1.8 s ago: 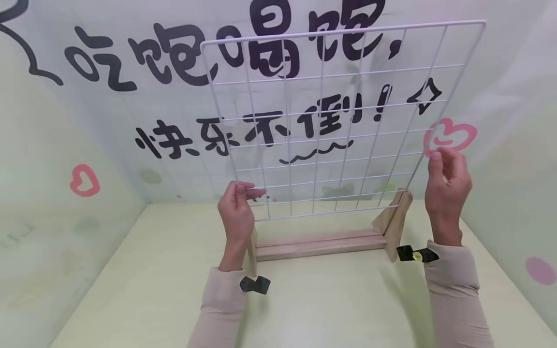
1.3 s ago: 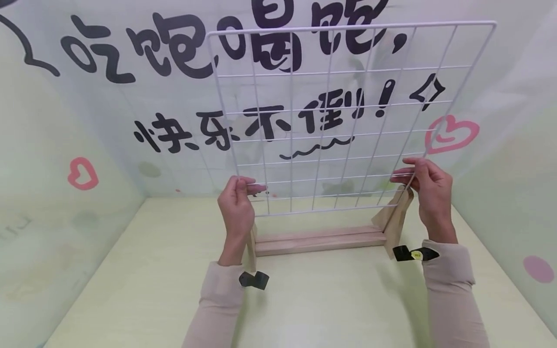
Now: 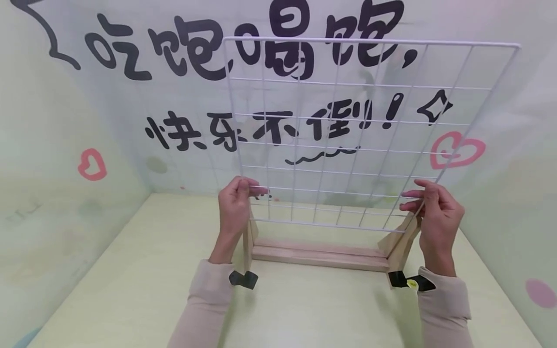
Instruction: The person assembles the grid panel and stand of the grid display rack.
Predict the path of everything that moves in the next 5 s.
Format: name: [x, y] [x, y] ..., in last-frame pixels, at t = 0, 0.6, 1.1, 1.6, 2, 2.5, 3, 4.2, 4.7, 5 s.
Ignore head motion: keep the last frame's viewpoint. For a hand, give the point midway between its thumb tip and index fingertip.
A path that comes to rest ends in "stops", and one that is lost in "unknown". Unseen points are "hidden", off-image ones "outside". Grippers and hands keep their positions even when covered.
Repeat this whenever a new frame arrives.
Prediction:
white wire grid panel: [327, 148] [329, 149] [326, 152] [325, 155] [324, 157] [326, 158] [325, 160] [324, 165] stops

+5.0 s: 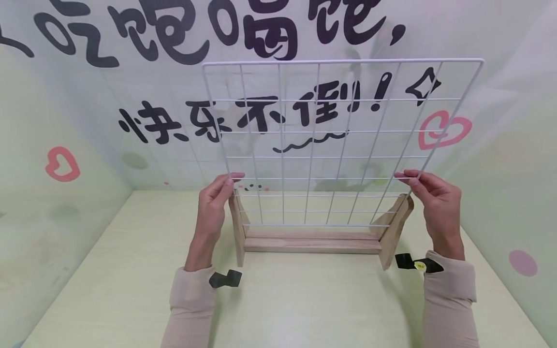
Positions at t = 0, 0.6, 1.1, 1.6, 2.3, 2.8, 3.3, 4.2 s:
white wire grid panel: [313, 158] [313, 160] [313, 164] [313, 167] [312, 170] [312, 172] stops
left hand: [230, 177] [230, 180] [231, 184] [232, 186] [233, 189] stops
right hand: [397, 176] [397, 178] [395, 182] [394, 185] [391, 188] stops

